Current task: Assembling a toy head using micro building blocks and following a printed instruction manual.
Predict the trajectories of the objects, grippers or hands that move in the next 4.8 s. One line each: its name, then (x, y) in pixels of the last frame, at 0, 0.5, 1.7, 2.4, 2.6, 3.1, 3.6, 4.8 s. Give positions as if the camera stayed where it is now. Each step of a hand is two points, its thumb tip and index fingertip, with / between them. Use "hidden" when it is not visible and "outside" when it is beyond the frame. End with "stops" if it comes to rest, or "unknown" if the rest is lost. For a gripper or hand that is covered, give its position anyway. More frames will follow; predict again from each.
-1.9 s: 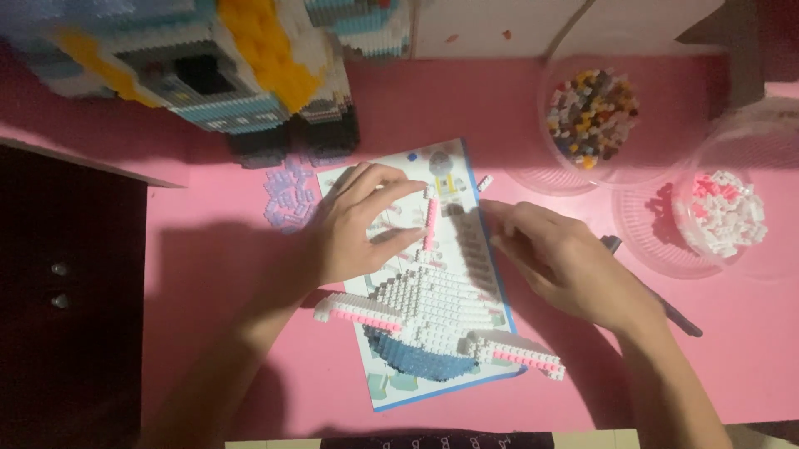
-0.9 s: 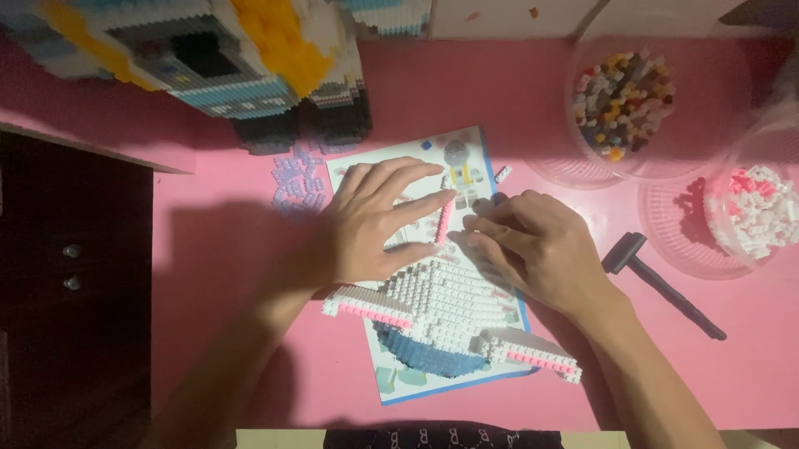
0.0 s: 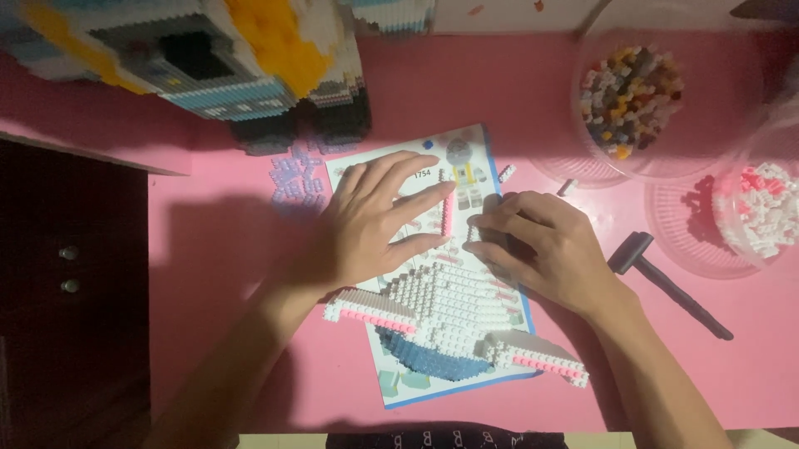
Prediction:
right hand: (472, 250)/(476, 225) (475, 246)/(474, 219) (466, 239)/(462, 227) (457, 235)/(451, 225) (448, 232)/(444, 227) (456, 229)/(464, 224) (488, 260)/(472, 225) (469, 229)/(473, 204)

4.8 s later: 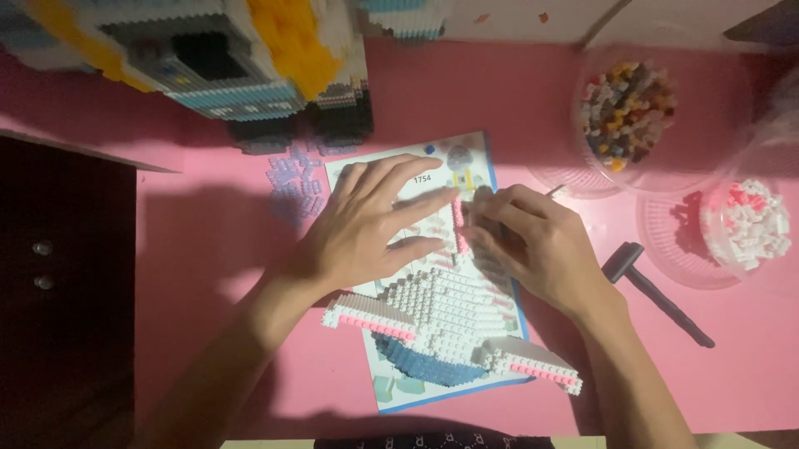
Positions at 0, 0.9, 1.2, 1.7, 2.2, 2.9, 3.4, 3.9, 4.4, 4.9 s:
right hand: (469, 236)/(474, 211) (479, 221)/(475, 213) (488, 229)/(475, 202) (483, 226)/(473, 211) (478, 246)/(478, 221) (477, 238)/(464, 217) (476, 223)/(466, 225) (465, 222)/(465, 223) stops

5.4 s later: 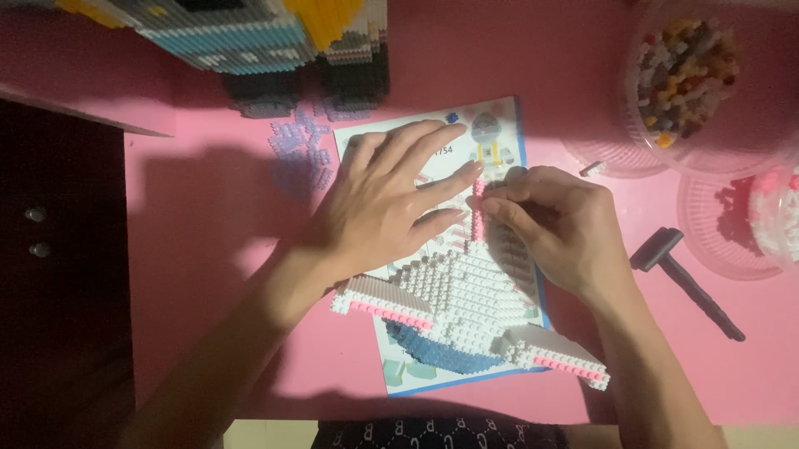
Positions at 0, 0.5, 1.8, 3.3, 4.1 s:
pink and white block strip: (478, 208) (479, 209) (478, 209) (468, 173) (467, 205)
left hand: (463, 211)/(478, 167) (460, 211)/(476, 168) (459, 209)/(475, 172) (458, 203)/(462, 178) (458, 211)/(471, 209)
right hand: (488, 206)/(488, 203) (492, 223)/(489, 198) (500, 222)/(492, 203) (489, 222)/(491, 197) (515, 212)/(519, 200)

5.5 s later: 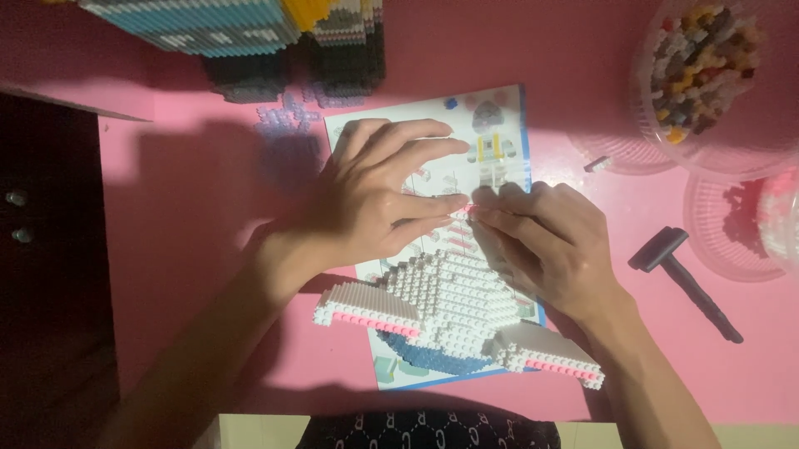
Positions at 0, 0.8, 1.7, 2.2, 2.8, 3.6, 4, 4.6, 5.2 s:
small black hammer: (689, 284) (689, 284) (689, 284) (689, 284) (689, 284) (562, 264) (560, 257) (540, 241) (628, 274)
left hand: (460, 212)/(464, 214) (459, 213)/(461, 215) (458, 212)/(458, 216) (457, 212)/(455, 217) (451, 217)/(452, 222) (446, 219)/(452, 220) stops
right hand: (488, 219)/(485, 210) (486, 218)/(480, 209) (468, 231)/(483, 227) (466, 231)/(475, 223) (580, 248)/(590, 228) (614, 285)/(611, 284) (586, 272)/(587, 258) (579, 258)/(569, 247) (672, 289)/(667, 283)

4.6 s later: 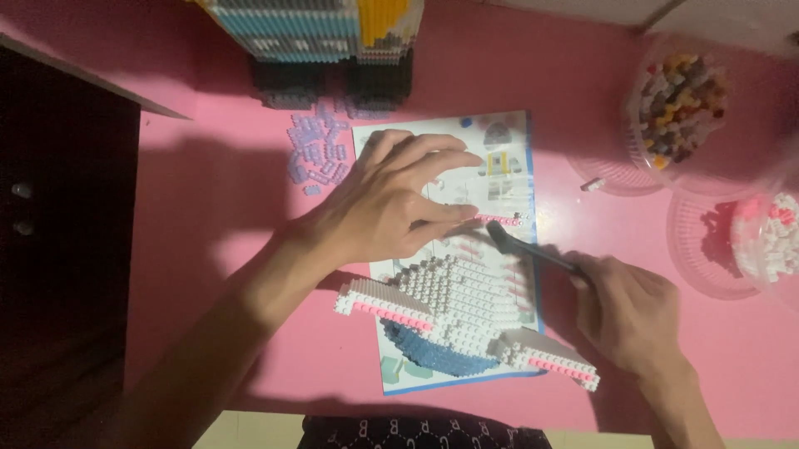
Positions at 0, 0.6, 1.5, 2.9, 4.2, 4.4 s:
small black hammer: (544, 256) (624, 290) (604, 264) (646, 277) stops
right hand: (580, 273)/(570, 263) (664, 306)/(659, 300) (652, 284)/(631, 284) (522, 259)/(529, 237) (511, 230)/(509, 216) (513, 232)/(509, 223)

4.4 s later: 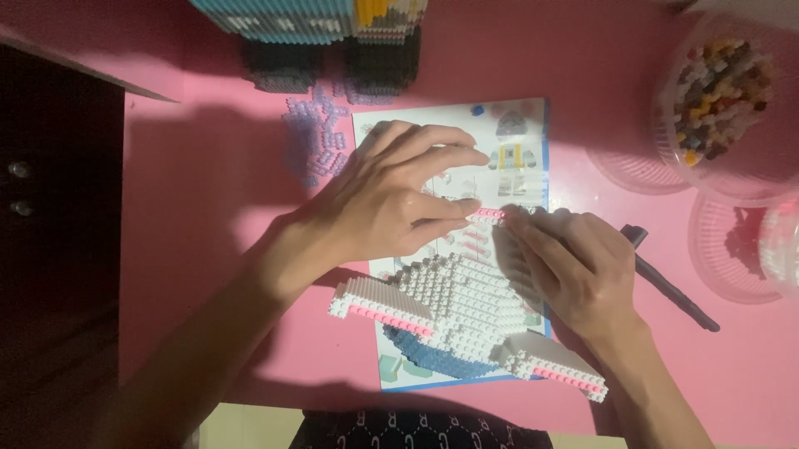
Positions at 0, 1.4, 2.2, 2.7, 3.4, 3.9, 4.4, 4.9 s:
right hand: (519, 231)/(516, 221) (532, 223)/(514, 223) (535, 222)/(513, 218) (512, 215)/(513, 215) (507, 214)/(506, 214) (504, 212)/(507, 217) (508, 214)/(504, 215) (505, 223)/(509, 211)

